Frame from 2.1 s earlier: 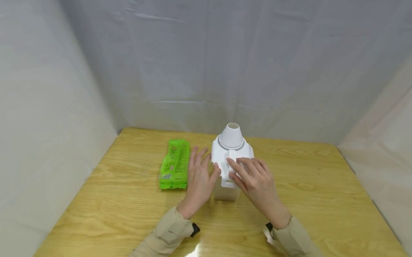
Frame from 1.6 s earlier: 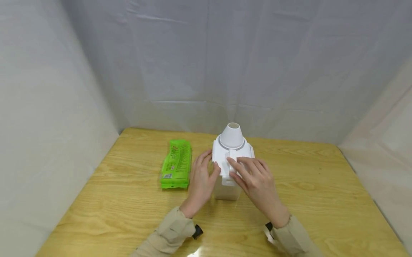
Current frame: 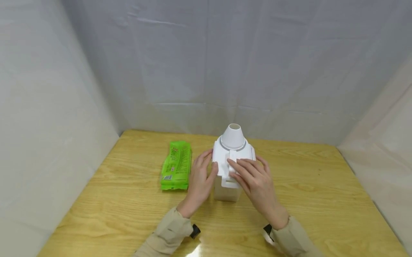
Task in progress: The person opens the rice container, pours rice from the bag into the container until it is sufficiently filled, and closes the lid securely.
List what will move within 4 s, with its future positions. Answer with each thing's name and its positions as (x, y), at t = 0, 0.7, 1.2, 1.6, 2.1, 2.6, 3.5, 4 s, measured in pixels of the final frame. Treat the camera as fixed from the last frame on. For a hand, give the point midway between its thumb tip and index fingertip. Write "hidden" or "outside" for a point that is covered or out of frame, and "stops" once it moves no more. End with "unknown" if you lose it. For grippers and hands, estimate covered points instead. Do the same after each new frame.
left hand: (210, 155) (209, 153) (210, 153) (211, 154) (211, 155) (211, 156) (211, 161) (210, 165)

